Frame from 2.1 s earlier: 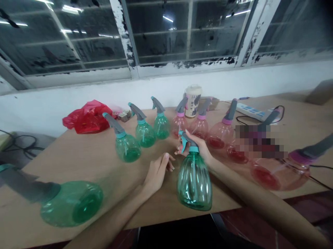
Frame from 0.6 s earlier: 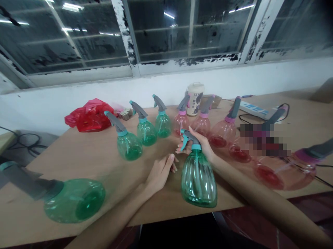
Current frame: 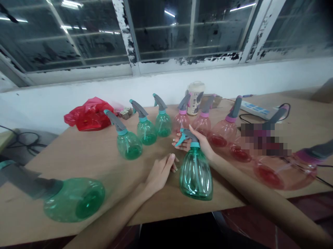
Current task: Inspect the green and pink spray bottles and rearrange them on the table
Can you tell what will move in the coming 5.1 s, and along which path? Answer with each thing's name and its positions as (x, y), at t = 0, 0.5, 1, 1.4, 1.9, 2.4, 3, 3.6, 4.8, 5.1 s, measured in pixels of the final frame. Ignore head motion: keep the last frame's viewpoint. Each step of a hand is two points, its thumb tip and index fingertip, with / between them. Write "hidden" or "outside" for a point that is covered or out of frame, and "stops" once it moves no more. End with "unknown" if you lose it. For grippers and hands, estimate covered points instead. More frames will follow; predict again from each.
green spray bottle: (196, 168) (196, 169) (194, 174) (171, 192) (132, 187) (118, 169) (106, 166) stops
green spray bottle: (127, 141) (127, 141) (127, 141) (127, 141) (127, 141) (127, 141) (127, 141) (127, 144) (178, 160) (177, 158)
left hand: (173, 155)/(179, 164) (173, 155)/(179, 164) (171, 161)/(178, 164) (178, 246)/(168, 179) (134, 227)/(122, 187) outside outside outside (165, 156)/(165, 156) (164, 154)/(165, 152)
right hand: (189, 127)/(180, 134) (189, 126)/(180, 133) (192, 130)/(181, 135) (153, 154)/(142, 149) (118, 211)/(121, 176) (100, 191)/(119, 159) (87, 183)/(110, 157) (122, 145)/(133, 132) (165, 153)/(169, 130) (169, 140)/(165, 131)

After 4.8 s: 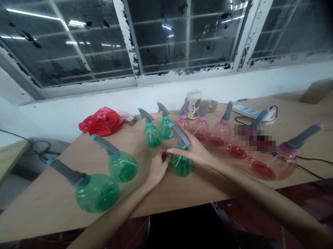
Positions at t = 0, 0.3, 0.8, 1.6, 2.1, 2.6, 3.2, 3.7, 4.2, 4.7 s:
green spray bottle: (182, 156) (181, 154) (192, 159) (190, 164) (193, 166) (194, 165) (193, 164) (191, 160) (194, 162) (194, 164)
left hand: (170, 155)/(170, 155) (169, 154)/(170, 152) (169, 153)/(169, 151) (171, 154)/(170, 152) (172, 155)/(172, 154) (172, 154)/(172, 154) (174, 157)/(174, 157) (177, 162)/(176, 155) stops
right hand: (171, 150)/(173, 131) (173, 140)/(169, 132) (184, 132)/(182, 139) (185, 130)/(177, 136) (185, 131)/(180, 137) (183, 132)/(178, 139) (183, 131)/(177, 137) (187, 129)/(183, 134) (185, 130)/(179, 136) (184, 131)/(178, 137)

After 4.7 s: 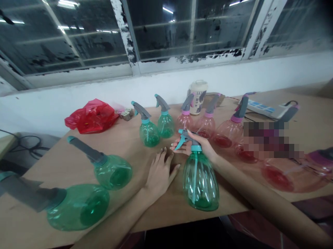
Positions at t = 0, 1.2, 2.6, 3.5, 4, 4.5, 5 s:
green spray bottle: (200, 174) (200, 175) (168, 153) (134, 148) stops
green spray bottle: (148, 130) (148, 130) (148, 130) (148, 130) (148, 130) (149, 131) (154, 139)
left hand: (178, 166)/(175, 154) (178, 167)/(174, 154) (173, 184)/(171, 170) unknown
right hand: (187, 132)/(180, 139) (189, 131)/(179, 137) (147, 138)/(145, 128) (113, 144)/(115, 127) (151, 134)/(154, 126) (143, 128)/(150, 123) (147, 134)/(160, 131)

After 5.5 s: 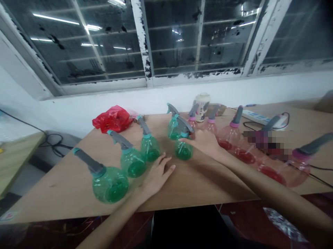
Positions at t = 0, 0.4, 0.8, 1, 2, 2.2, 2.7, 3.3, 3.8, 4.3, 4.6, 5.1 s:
green spray bottle: (184, 144) (190, 147) (194, 150) (199, 150) (205, 158) (205, 159) (203, 157) (202, 158) (206, 159) (201, 158) stops
left hand: (174, 166)/(172, 159) (176, 161)/(174, 155) (199, 168)/(190, 144) (205, 167)/(196, 144) (180, 145)/(182, 147) (181, 146)/(182, 148) (184, 151)/(181, 147) (186, 156)/(182, 148) (188, 158)/(184, 149) (187, 158)/(183, 148) stops
right hand: (180, 139)/(191, 138) (186, 143)/(193, 134) (192, 147)/(193, 135) (194, 144)/(193, 128) (195, 125)/(186, 134) (196, 125)/(189, 136) (197, 125)/(189, 132) (196, 127)/(190, 132) (197, 126)/(194, 134) (195, 129)/(189, 134) stops

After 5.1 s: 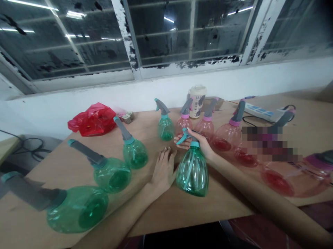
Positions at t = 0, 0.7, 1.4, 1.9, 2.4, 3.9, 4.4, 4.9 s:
green spray bottle: (193, 167) (193, 171) (192, 168) (206, 174) (201, 167) (188, 174) (175, 159) (155, 141)
left hand: (178, 165)/(176, 153) (178, 164)/(176, 152) (177, 165)/(176, 153) (181, 164)/(176, 153) (181, 165)/(176, 153) (197, 196)/(179, 163) (175, 193)/(164, 164) (168, 218)/(163, 188)
right hand: (188, 130)/(183, 136) (188, 130)/(183, 136) (189, 130)/(183, 136) (189, 130)/(187, 137) (189, 129)/(182, 138) (176, 171)/(170, 149) (169, 169)/(177, 149) (147, 147)/(157, 131)

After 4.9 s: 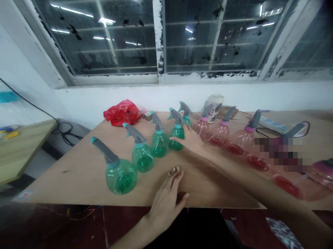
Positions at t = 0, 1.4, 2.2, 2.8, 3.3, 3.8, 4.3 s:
green spray bottle: (186, 120) (184, 124) (201, 139) (222, 156) (221, 157) (219, 155) (221, 163)
right hand: (171, 137)/(179, 127) (181, 116)/(184, 114) unknown

